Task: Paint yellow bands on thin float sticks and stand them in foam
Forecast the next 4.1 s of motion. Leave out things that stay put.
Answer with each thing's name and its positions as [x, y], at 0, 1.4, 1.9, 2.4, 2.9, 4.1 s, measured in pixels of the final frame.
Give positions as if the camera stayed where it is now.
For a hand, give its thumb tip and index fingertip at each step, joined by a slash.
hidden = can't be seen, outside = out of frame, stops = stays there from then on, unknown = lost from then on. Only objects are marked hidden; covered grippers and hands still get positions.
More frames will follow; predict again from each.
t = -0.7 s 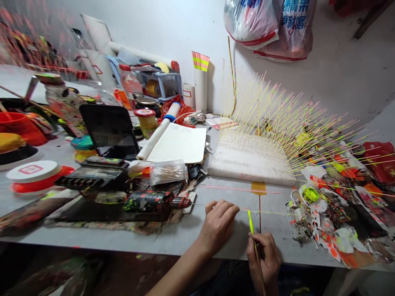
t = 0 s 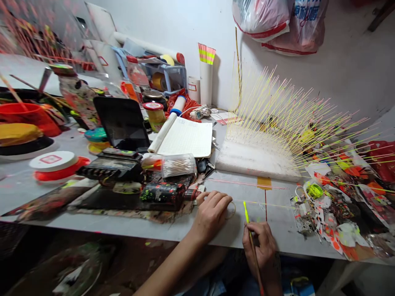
paintbrush with neon yellow tip: [253, 247] [241, 244] [242, 241] [234, 246] [228, 242] [235, 256]
thin float stick with yellow bands: [257, 203] [253, 203] [252, 204] [249, 203] stops
left hand: [225, 201]/[232, 202] [219, 201]/[226, 203] [219, 202]/[226, 203] [213, 201]/[221, 202] [209, 201]/[218, 200] [212, 197]/[217, 200]
right hand: [248, 230]/[245, 229] [238, 230]/[234, 228] [238, 228]/[235, 226] [232, 237]/[227, 235] [225, 229]/[221, 226] [233, 247]/[228, 250]

